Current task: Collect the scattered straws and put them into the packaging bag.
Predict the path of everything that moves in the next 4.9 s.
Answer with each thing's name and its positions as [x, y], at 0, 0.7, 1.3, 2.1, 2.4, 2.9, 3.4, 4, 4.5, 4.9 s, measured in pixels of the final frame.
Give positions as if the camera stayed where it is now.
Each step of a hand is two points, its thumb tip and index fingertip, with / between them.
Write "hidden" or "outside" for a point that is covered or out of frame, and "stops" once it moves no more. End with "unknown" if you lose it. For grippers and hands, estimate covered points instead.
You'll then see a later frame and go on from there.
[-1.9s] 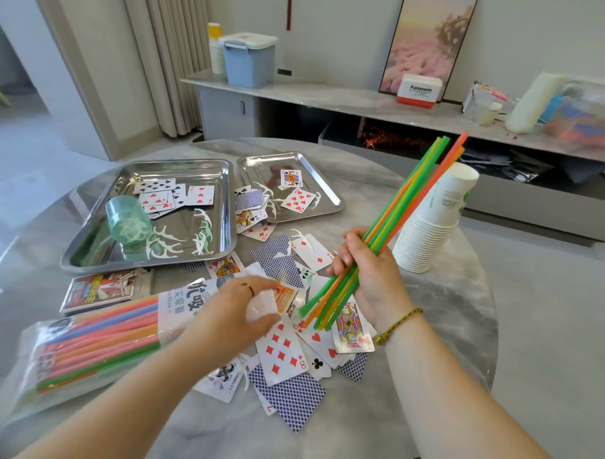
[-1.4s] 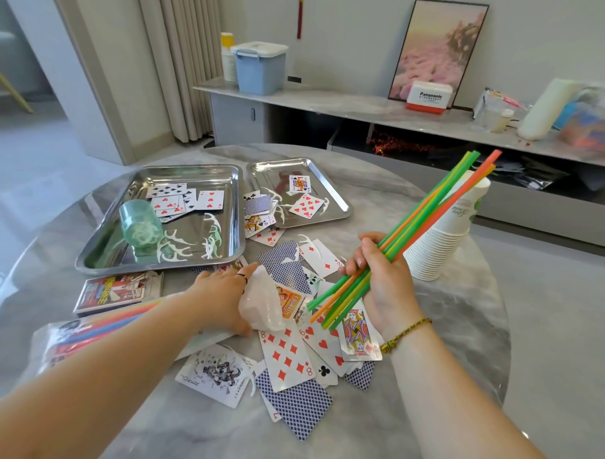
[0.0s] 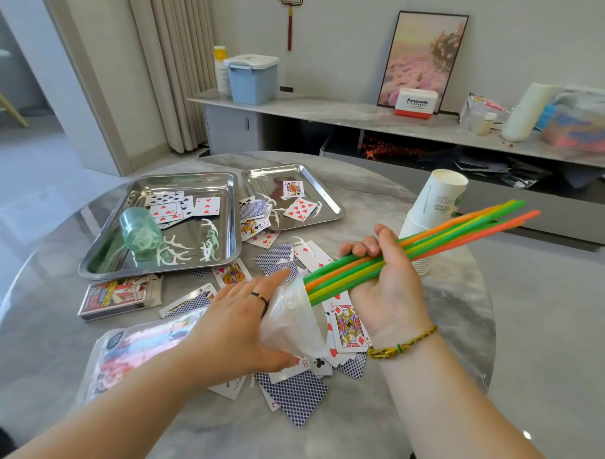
bunch of colored straws: [408, 249] [396, 247] [382, 258] [382, 252] [383, 260] [392, 250] [400, 247] [387, 249] [382, 250] [382, 247]
plastic straw packaging bag: [189, 339] [187, 338] [186, 340] [189, 351] [184, 345] [174, 338] [192, 344] [191, 347] [200, 345] [208, 348]
left hand: [299, 366]/[296, 252] [292, 337]/[285, 249] [296, 351]/[292, 255] [257, 264]/[263, 280] [255, 263]/[254, 273] [246, 243]/[247, 253] [270, 265]/[269, 271] [269, 253]/[270, 260] [279, 253]/[279, 261] [285, 266]/[284, 272]
right hand: [375, 224]/[375, 229] [339, 241]/[339, 258] [338, 249]/[332, 264] [341, 239]/[332, 255] [345, 241]/[336, 255] [338, 241]/[333, 257] [348, 236]/[342, 251] [322, 244]/[319, 258] [318, 247]/[318, 260] [353, 230]/[351, 250]

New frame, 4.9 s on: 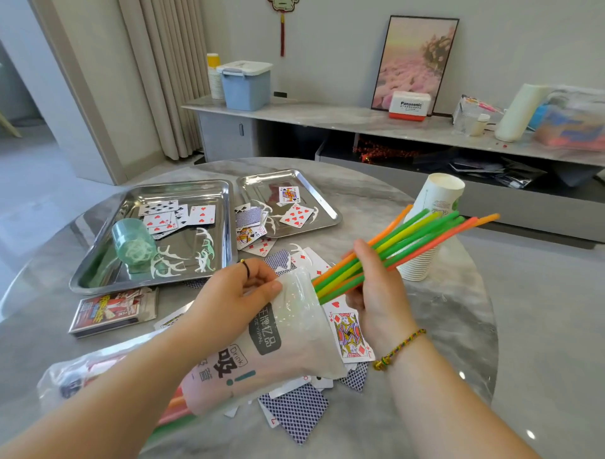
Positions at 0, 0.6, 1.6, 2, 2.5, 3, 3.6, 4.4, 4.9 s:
bunch of colored straws: [380, 256] [350, 268] [328, 274] [330, 276] [334, 280] [328, 278] [284, 270] [317, 273] hidden
single orange straw: [416, 246] [412, 246] [401, 243] [418, 240] [423, 227] [412, 230] [453, 243] [313, 362] [313, 362]
plastic straw packaging bag: [203, 367] [201, 363] [188, 355] [195, 355] [208, 361] [202, 362] [170, 366] [195, 359] [203, 356]
left hand: [281, 278]/[281, 285] [280, 275]/[281, 281] [262, 262]/[263, 269] [270, 262]/[270, 267] [279, 258]/[280, 265] [275, 260]/[276, 266] [235, 259]/[236, 266] [267, 254]/[267, 261] [277, 259]/[277, 264]
right hand: [351, 238]/[348, 259] [349, 239]/[358, 261] [370, 230]/[358, 251] [404, 217]/[372, 237] [383, 217]/[339, 235] [332, 242]/[328, 271] [400, 226]/[386, 254] [312, 254]/[307, 267] [306, 268]/[301, 260]

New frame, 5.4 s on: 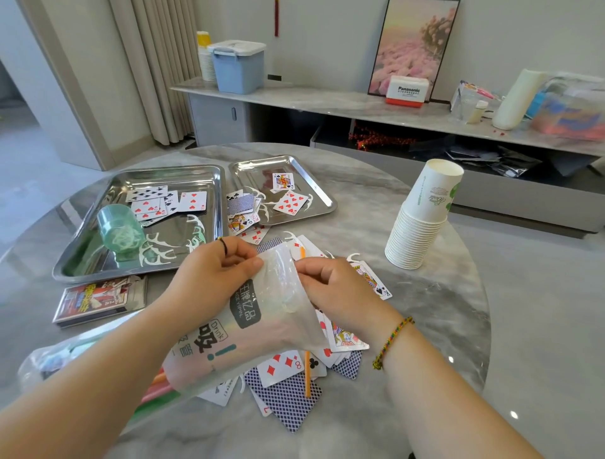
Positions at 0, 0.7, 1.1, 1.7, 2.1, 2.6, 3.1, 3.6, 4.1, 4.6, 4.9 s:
single orange straw: [307, 360] [311, 310] [402, 216] [369, 234] [321, 248] [304, 260] [299, 264] hidden hidden hidden hidden
plastic straw packaging bag: [180, 348] [160, 347] [155, 346] [175, 341] [171, 348] [171, 349] [182, 350] [198, 358] [209, 366] [214, 374] [216, 388]
left hand: [262, 255]/[262, 259] [245, 262]/[246, 266] [237, 253]/[239, 256] [256, 243]/[253, 247] [258, 254]/[255, 258] [257, 254]/[255, 258] [261, 255]/[260, 258] [244, 228]/[247, 234] [231, 236]/[235, 244] [247, 242]/[247, 258] [256, 251]/[247, 260]
right hand: [285, 274]/[264, 277] [304, 304]/[315, 317] [376, 221]/[377, 230] [293, 258]/[293, 264] [352, 222]/[350, 232] [323, 238]/[326, 241] [300, 258]/[299, 260] [286, 262]/[284, 239] [292, 254]/[299, 254] [288, 258]/[285, 260] [285, 270]/[284, 272]

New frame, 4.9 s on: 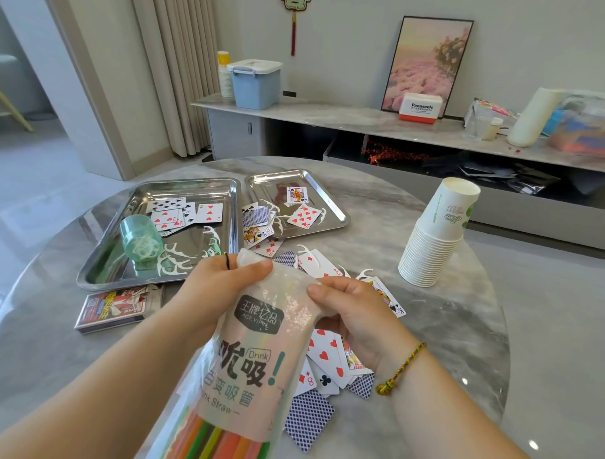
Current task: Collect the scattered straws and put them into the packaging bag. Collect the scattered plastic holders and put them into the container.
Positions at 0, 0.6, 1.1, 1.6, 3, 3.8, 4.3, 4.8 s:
plastic straw packaging bag: [232, 402] [245, 421] [241, 427] [234, 421] [230, 388] [278, 346] [361, 273] [363, 263]
left hand: [273, 266]/[264, 275] [286, 270]/[289, 287] [303, 279]/[305, 296] [285, 270]/[287, 284] [269, 260]/[263, 265] [244, 232]/[242, 239] [286, 231]/[289, 232] [306, 237]/[308, 236]
right hand: [300, 286]/[300, 287] [300, 291]/[307, 301] [296, 286]/[305, 300] [293, 289]/[301, 303] [308, 278]/[307, 284] [272, 342]/[275, 304] [350, 266]/[367, 253] [370, 259]/[366, 259]

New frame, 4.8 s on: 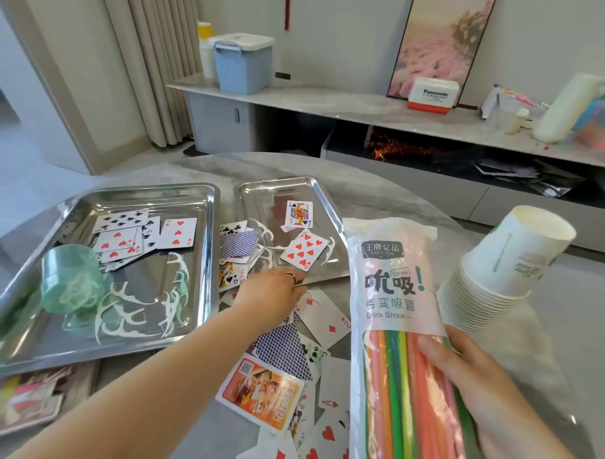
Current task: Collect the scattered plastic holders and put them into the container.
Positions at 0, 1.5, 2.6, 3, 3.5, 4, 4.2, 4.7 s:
plastic straw packaging bag: [402, 355] [406, 360] [400, 354] [389, 359] [340, 272] [337, 259] [342, 258] [340, 253]
small steel tray: [291, 230] [316, 264] [309, 258] stops
face playing card: [299, 214] [326, 247] [330, 242] [283, 237] [284, 247] stops
red hearts playing card: [304, 250] [298, 310] [282, 301] [277, 298] hidden hidden hidden hidden
left hand: [306, 276]/[308, 269] [325, 308]/[309, 285] [339, 273]/[342, 245] [307, 267]/[295, 252] [288, 282]/[281, 260] [281, 281]/[284, 266] [285, 280]/[289, 271] [295, 302]/[292, 297]
right hand: [429, 381]/[397, 329] [433, 386]/[397, 330] [417, 341]/[407, 323] [397, 335]/[403, 328] [342, 238]/[354, 239] [338, 228]/[351, 222] [347, 226]/[360, 210] [323, 267]/[317, 257]

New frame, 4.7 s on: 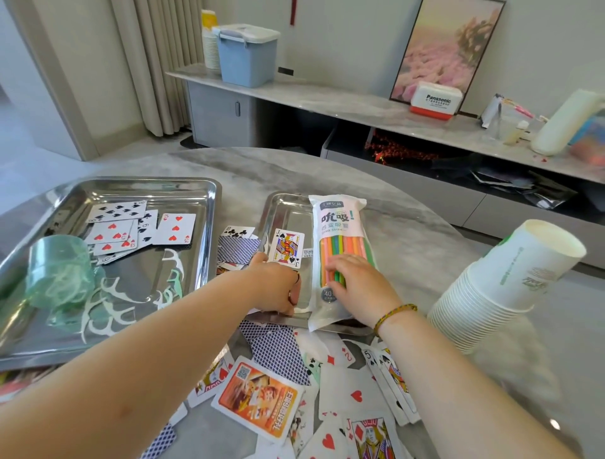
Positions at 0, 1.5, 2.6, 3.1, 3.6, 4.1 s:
bunch of white plastic floss holders: hidden [269, 262] [5, 344] outside outside outside
left hand: [297, 304]/[293, 299] [247, 274]/[240, 266] outside outside outside outside
right hand: [327, 270]/[321, 259] [279, 255]/[272, 279] [16, 326]/outside outside [3, 296]/[73, 239] [27, 284]/[57, 243]

